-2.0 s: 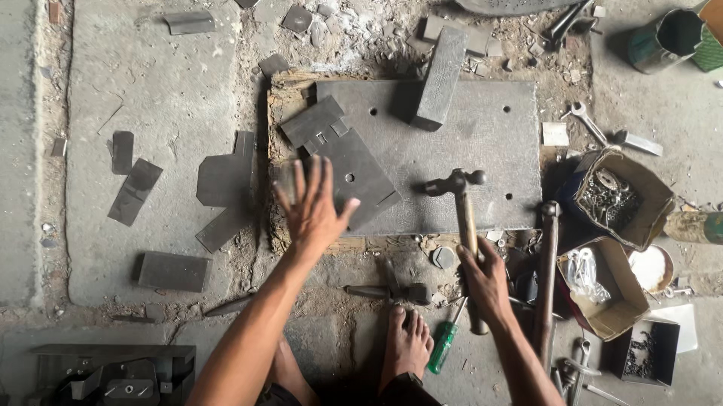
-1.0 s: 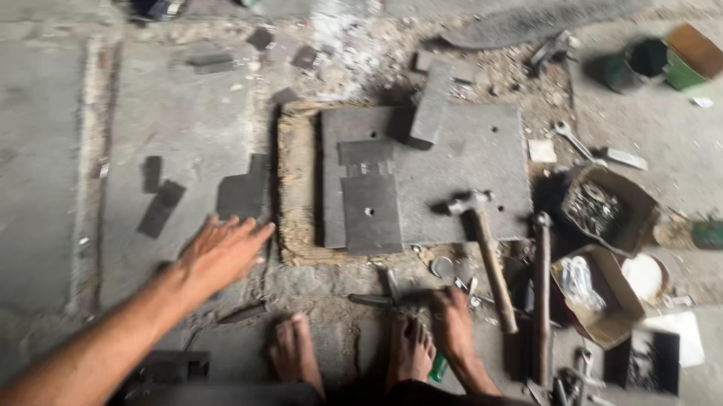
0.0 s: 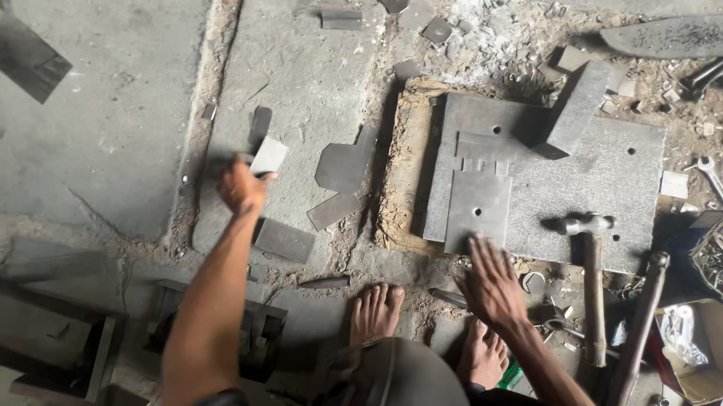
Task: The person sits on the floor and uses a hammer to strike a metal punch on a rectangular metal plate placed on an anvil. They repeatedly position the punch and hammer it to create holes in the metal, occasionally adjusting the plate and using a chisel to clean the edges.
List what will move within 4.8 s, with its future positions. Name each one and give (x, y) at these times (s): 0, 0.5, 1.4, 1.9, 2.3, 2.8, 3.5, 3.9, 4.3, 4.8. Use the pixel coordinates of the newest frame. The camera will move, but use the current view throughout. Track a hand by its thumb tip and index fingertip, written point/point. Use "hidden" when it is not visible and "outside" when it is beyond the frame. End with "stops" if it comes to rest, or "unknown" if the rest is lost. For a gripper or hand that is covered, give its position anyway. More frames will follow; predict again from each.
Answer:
ball-peen hammer with light wooden handle: (594, 280) (594, 280) (503, 214) (493, 216) (491, 228) (482, 265) (523, 303) (521, 277) (495, 206) (486, 204)
large notched metal plate with hole: (479, 196) (532, 147) stops
small rectangular metal strip: (268, 158) (440, 202) (460, 209) (456, 209) (455, 206) (460, 205) (460, 218) (450, 200) stops
left hand: (271, 175)/(244, 162) (414, 208)/(409, 199) (430, 209)/(412, 191) (428, 211)/(411, 198) (427, 211)/(408, 193) (427, 207)/(413, 197) (422, 219)/(447, 211) (426, 192)/(412, 176) (428, 207)/(409, 190) (431, 206)/(406, 181)
right hand: (460, 274)/(479, 238) (547, 263)/(569, 241) (493, 248)/(508, 225) (487, 243)/(499, 223) (483, 262)/(495, 241) (475, 292)/(489, 268) (505, 329)/(517, 316) (505, 307)/(517, 293) (486, 233)/(498, 215) (477, 239)/(489, 218)

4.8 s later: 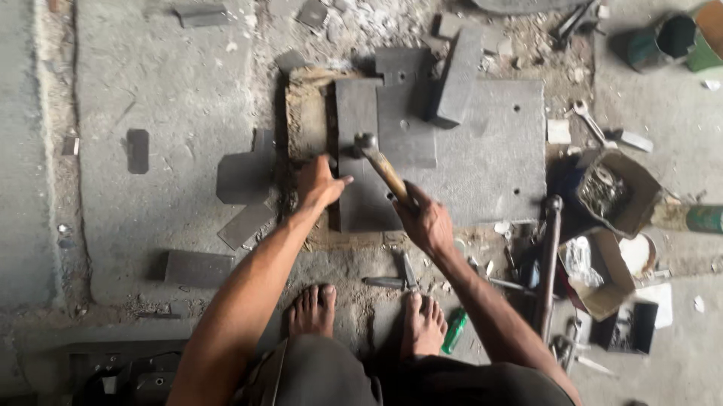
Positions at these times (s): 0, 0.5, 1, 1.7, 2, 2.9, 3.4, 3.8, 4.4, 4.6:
ball-peen hammer with light wooden handle: (391, 177) (390, 201) (392, 226) (420, 209) (392, 188) (393, 208) (418, 218) (398, 211) (389, 222) (382, 226)
small rectangular metal strip: (352, 180) (349, 179) (350, 172) (331, 183) (329, 182) (325, 182) (334, 171) stops
left hand: (354, 183)/(326, 163) (351, 180)/(326, 163) (349, 177)/(330, 165) (329, 208)/(345, 192) (334, 207)/(344, 196) (336, 208)/(343, 195) (330, 175)/(324, 169) (333, 175)/(320, 170) stops
right hand: (399, 208)/(407, 185) (401, 226)/(409, 204) (399, 254)/(411, 226) (427, 240)/(438, 217) (400, 213)/(406, 191) (402, 233)/(410, 210) (422, 248)/(434, 227) (409, 237)/(416, 215) (402, 243)/(408, 220) (395, 249)/(402, 224)

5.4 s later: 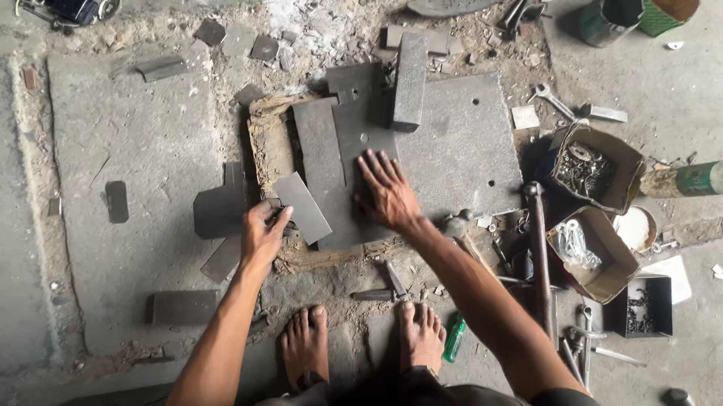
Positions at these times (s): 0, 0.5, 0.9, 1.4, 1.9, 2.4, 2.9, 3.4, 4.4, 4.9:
large notched metal plate with hole: (364, 126) (335, 178) (344, 177) (344, 178) (344, 171) (343, 179) (346, 172) (374, 66) (316, 53) (269, 81)
small rectangular metal strip: (303, 208) (339, 197) (350, 196) (350, 197) (349, 189) (347, 196) (350, 193) (356, 92) (289, 87) (252, 84)
left hand: (291, 208)/(292, 203) (322, 198)/(320, 191) (349, 217)/(327, 167) (347, 219)/(331, 168) (328, 198)/(305, 170) (345, 190)/(312, 189) (348, 190)/(312, 181) (375, 240)/(355, 216) (392, 286)/(385, 278) (405, 253)/(409, 245)
right hand: (351, 194)/(360, 151) (373, 235)/(378, 206) (373, 230)/(370, 211) (372, 231)/(369, 213) (386, 237)/(379, 217) (381, 244)/(378, 225) (385, 251)/(385, 227) (612, 306)/(614, 307) (620, 255)/(622, 253) (654, 256)/(657, 254)

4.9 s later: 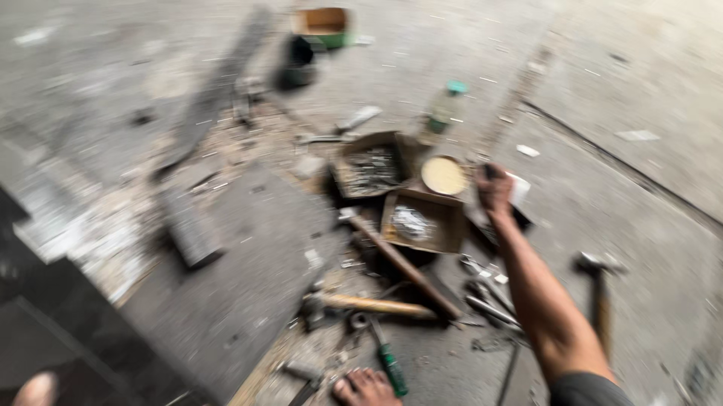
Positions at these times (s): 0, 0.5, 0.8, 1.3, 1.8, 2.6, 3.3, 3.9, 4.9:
large notched metal plate with hole: (73, 327) outside outside outside outside outside outside (109, 373) (164, 354)
small rectangular metal strip: (45, 350) hidden hidden hidden hidden hidden hidden hidden (144, 388)
thin small marking stick: hidden (213, 358) outside outside outside outside (385, 244) (463, 176) hidden
left hand: (323, 332)/(324, 321) outside outside outside outside outside outside/(144, 392) (339, 360)/(358, 341) (190, 372)/(157, 374)
right hand: (482, 169)/(483, 165) (237, 341)/(236, 340) outside outside outside outside (152, 341)/(145, 332) (469, 177)/(475, 172) (225, 363)/(168, 339)

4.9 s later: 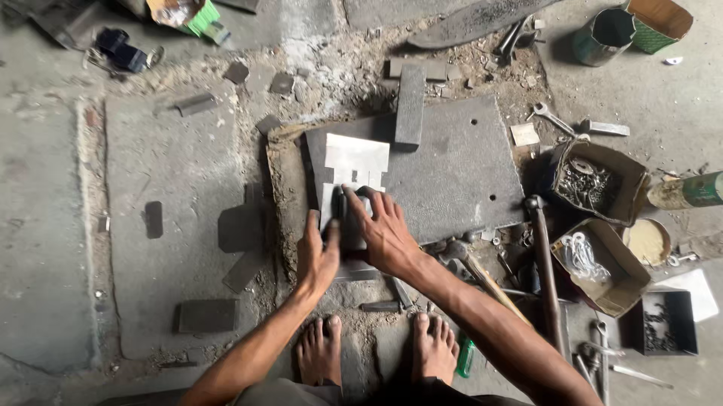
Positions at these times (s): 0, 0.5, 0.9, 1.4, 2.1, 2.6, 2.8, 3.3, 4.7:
ball-peen hammer with light wooden handle: (486, 282) (486, 282) (496, 276) (509, 283) (504, 243) (512, 233) (499, 233) (449, 228) (623, 205)
large notched metal plate with hole: (354, 201) (256, 210) stops
small rectangular metal strip: (352, 220) (383, 193) (388, 186) stops
steel punch: (380, 306) (380, 306) (369, 269) (355, 223) (384, 182) (387, 184) (389, 185) (389, 195) (382, 190)
left hand: (336, 223)/(310, 204) (240, 228)/(231, 225) (392, 301)/(395, 295) (351, 225)/(347, 210) (389, 191)/(388, 175) (391, 193)/(389, 178) (391, 194)/(391, 184) (392, 202)/(397, 191) (384, 195)/(380, 185)
right hand: (369, 240)/(352, 189) (401, 239)/(391, 230) (480, 279)/(510, 264) (514, 293)/(510, 289) (483, 272)/(487, 264) (494, 272)/(499, 263) (487, 269)/(494, 263) (471, 267)/(472, 260) (543, 249)/(527, 249)

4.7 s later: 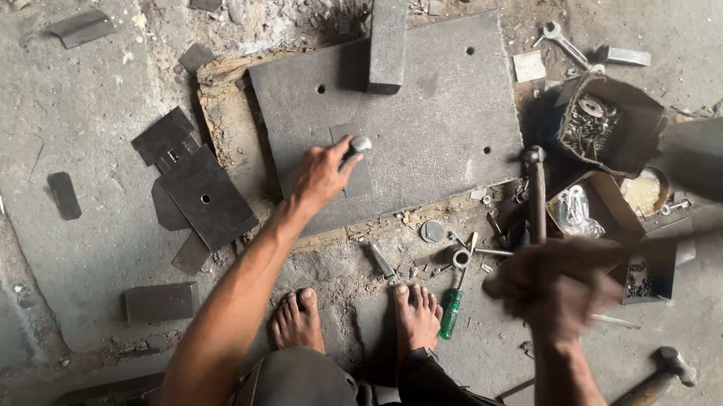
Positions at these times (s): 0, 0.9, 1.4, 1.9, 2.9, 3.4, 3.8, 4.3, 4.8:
ball-peen hammer with light wooden handle: (667, 231) (482, 224) (484, 210) (409, 181) (472, 226) (479, 212) (644, 227) (443, 187) (462, 196)
steel punch: (357, 149) (324, 131) (330, 135) (347, 150) (320, 133) (325, 133) (335, 138) (338, 144) (300, 124)
left hand: (360, 154)/(355, 140) (334, 140)/(331, 128) (339, 143)/(337, 131) (348, 162)/(348, 145) (329, 137)/(329, 125) (332, 141)/(329, 125) (336, 146)/(333, 130) (332, 148)/(345, 138) (310, 131)/(307, 116)
right hand: (542, 262)/(521, 250) (468, 256)/(468, 259) (473, 255)/(473, 245) (436, 230)/(441, 228) (463, 257)/(463, 257) (471, 247)/(470, 240) (583, 245)/(547, 222) (441, 225)/(442, 223) (454, 231)/(453, 233)

